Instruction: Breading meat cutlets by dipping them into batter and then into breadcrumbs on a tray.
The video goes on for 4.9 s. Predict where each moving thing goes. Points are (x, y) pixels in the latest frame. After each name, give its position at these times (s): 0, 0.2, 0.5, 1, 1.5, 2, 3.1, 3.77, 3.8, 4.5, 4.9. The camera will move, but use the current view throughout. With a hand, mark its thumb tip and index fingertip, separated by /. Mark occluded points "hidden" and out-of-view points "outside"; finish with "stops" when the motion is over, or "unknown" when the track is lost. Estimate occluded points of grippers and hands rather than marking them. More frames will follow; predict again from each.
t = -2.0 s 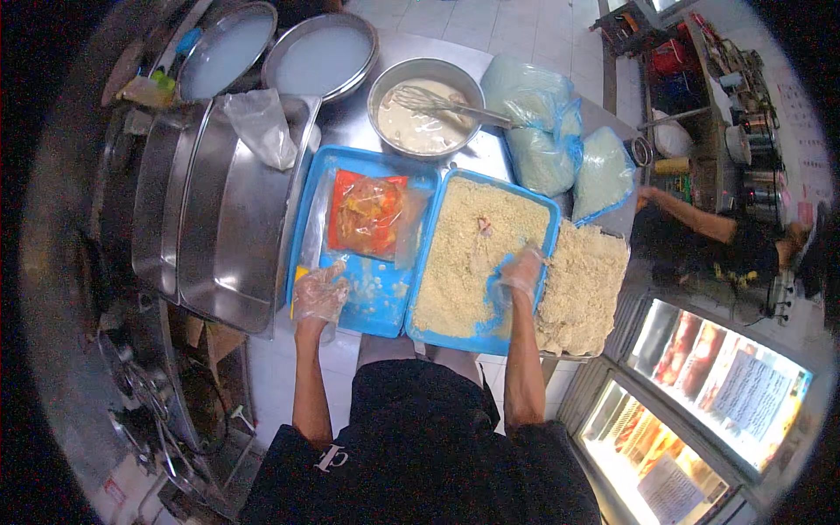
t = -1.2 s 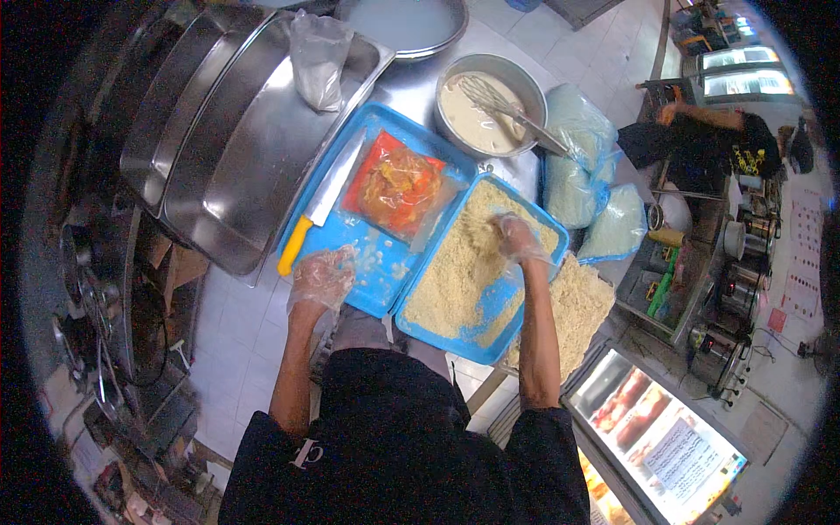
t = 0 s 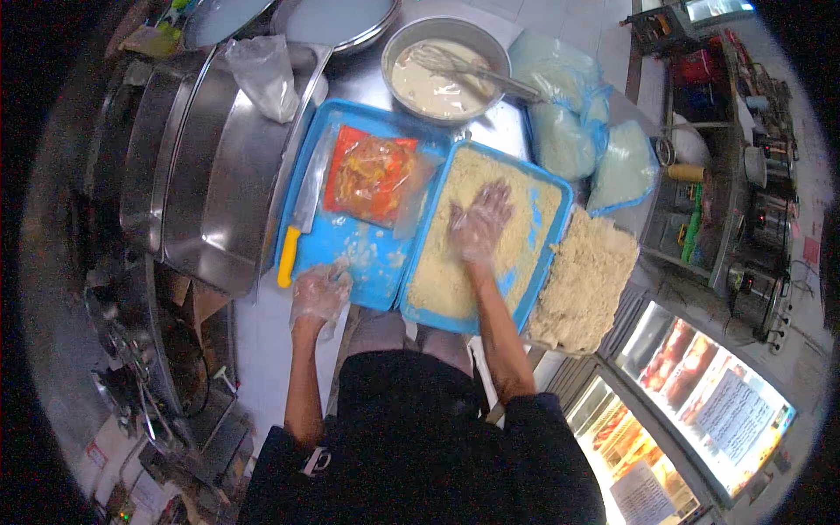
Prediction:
meat cutlet: hidden hidden (497, 226) (492, 227) (492, 227) hidden (507, 251) (556, 328) (559, 326) (584, 330) (584, 330)
left hand: (344, 281)/(339, 268) (347, 278)/(341, 261) (351, 275)/(345, 258) (360, 273)/(352, 254) (354, 270)/(348, 254) (353, 273)/(346, 260) (345, 251)/(344, 233) (386, 254)/(389, 229) (386, 255)/(389, 230) (374, 252)/(373, 233) (382, 239)/(381, 222)
right hand: (460, 207)/(493, 187) (488, 203)/(499, 182) (492, 226)/(493, 198) (502, 262)/(519, 238) (491, 231)/(507, 210) (449, 233)/(478, 208) (484, 245)/(491, 229) (547, 314)/(556, 311) (547, 314)/(561, 312) (552, 306)/(579, 312) (544, 304)/(573, 306)

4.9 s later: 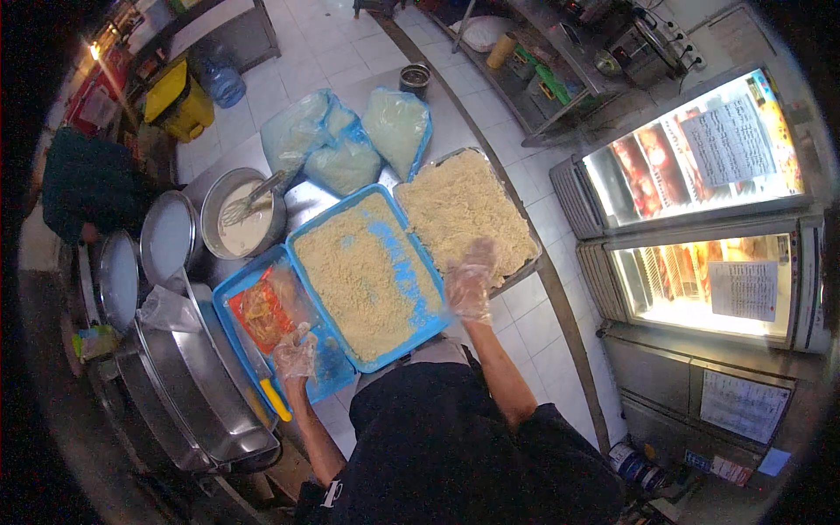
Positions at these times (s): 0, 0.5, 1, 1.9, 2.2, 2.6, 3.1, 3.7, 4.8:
left hand: (307, 341)/(300, 331) (265, 296)/(260, 292) (254, 226)/(252, 224) (236, 228)/(231, 231) (254, 238)/(248, 240) (238, 230)/(231, 234) (218, 222)/(211, 224) (211, 217)/(204, 219) (225, 227)/(214, 231)
right hand: (445, 267)/(470, 243) (374, 298)/(372, 274) (395, 294)/(398, 272) (403, 292)/(406, 274) (403, 298)/(406, 276) (409, 292)/(414, 275) (404, 289)/(410, 274) (410, 299)/(416, 285) (404, 298)/(408, 284)

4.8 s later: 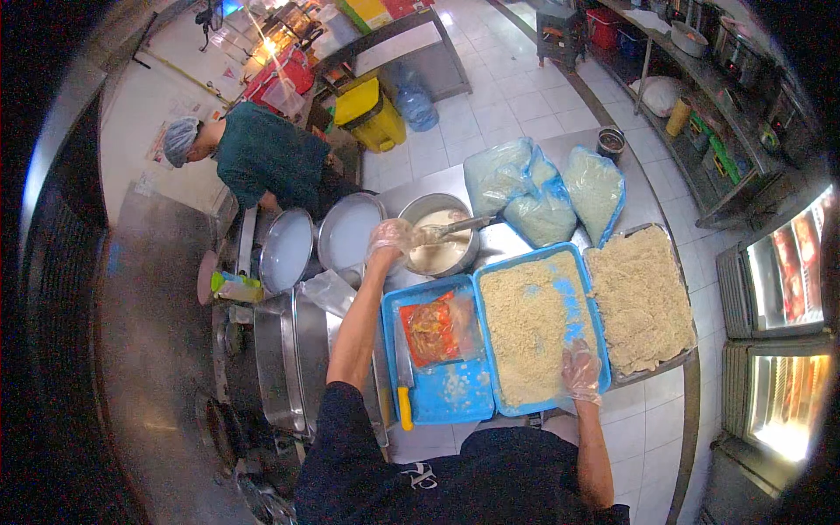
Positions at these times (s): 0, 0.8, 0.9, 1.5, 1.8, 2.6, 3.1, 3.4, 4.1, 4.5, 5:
meat cutlet: (420, 238) (418, 251) (419, 251) (419, 253) (423, 255) (542, 307) (550, 311) hidden hidden hidden hidden
left hand: (420, 237)/(407, 236) (408, 255)/(398, 256) (406, 253)/(397, 256) (409, 251)/(398, 252) (409, 251)/(400, 251) (523, 324)/(523, 319) (501, 356)/(499, 345) (461, 365)/(454, 352) (452, 379)/(447, 369) stops
right hand: (568, 353)/(575, 342) (577, 355)/(583, 349) (575, 357)/(582, 347) (566, 360)/(574, 344) (559, 358)/(567, 342) (572, 362)/(581, 356) (538, 351)/(558, 337) (553, 324)/(559, 308) (561, 305)/(573, 291) (524, 327)/(517, 303) (540, 303)/(536, 285)

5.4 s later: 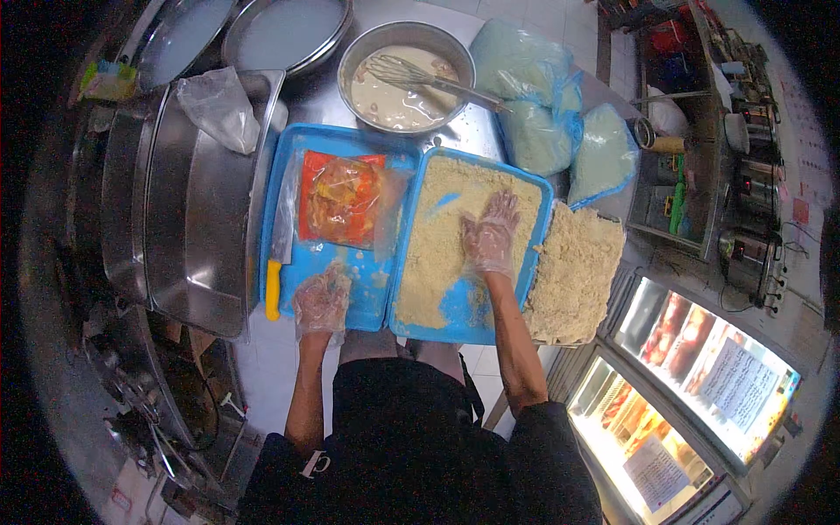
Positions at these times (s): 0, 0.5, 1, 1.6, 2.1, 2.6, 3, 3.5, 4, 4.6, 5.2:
meat cutlet: hidden hidden (489, 246) (472, 251) (478, 244) (484, 238) (488, 233) (466, 232) (577, 321) (564, 310) hidden
left hand: (344, 284)/(335, 272) (335, 286)/(328, 275) (336, 282)/(327, 266) (343, 285)/(333, 268) (343, 283)/(334, 269) (341, 286)/(331, 272) (347, 279)/(338, 265) (326, 265)/(325, 247) (355, 264)/(353, 246) (358, 272)/(354, 255) (350, 264)/(346, 246)
right hand: (468, 219)/(499, 196) (467, 245)/(490, 217) (499, 229)/(509, 212) (475, 251)/(487, 234) (437, 243)/(470, 221) (469, 230)/(497, 207) (474, 226)/(500, 208) (473, 241)/(482, 235) (574, 330)/(579, 319) (568, 319)/(578, 320) (560, 310)/(572, 306)

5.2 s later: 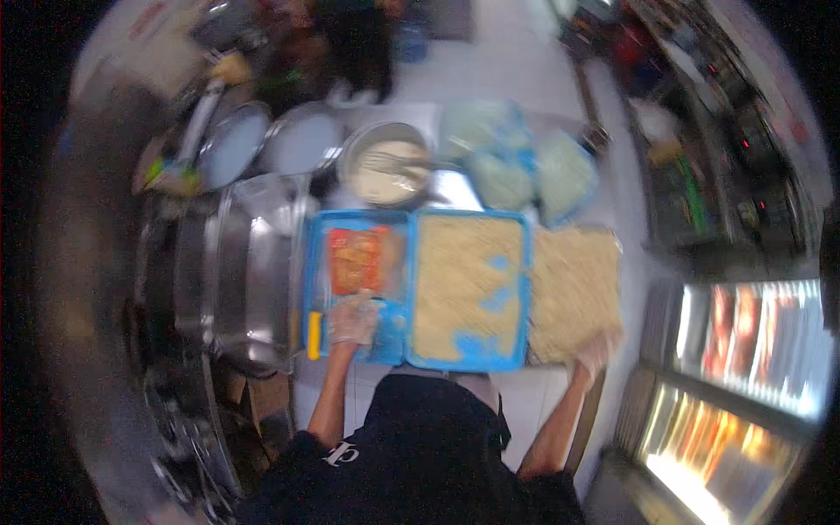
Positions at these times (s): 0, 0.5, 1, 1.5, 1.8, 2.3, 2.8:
metal wire whisk: (408, 163) (408, 163) (398, 131) (407, 135) (409, 140) (397, 168) (397, 168)
left hand: (365, 310)/(361, 297) (379, 203)/(372, 206) (409, 163)/(409, 157) (404, 163)/(402, 165) (397, 168)/(388, 167) (386, 193)/(372, 193) (373, 188)/(367, 188)
right hand: (585, 332)/(597, 325) (518, 304)/(521, 286) (507, 317)/(512, 303) (508, 320)/(516, 310) (508, 320)/(517, 312) (505, 315)/(513, 307) (505, 310)/(511, 307)

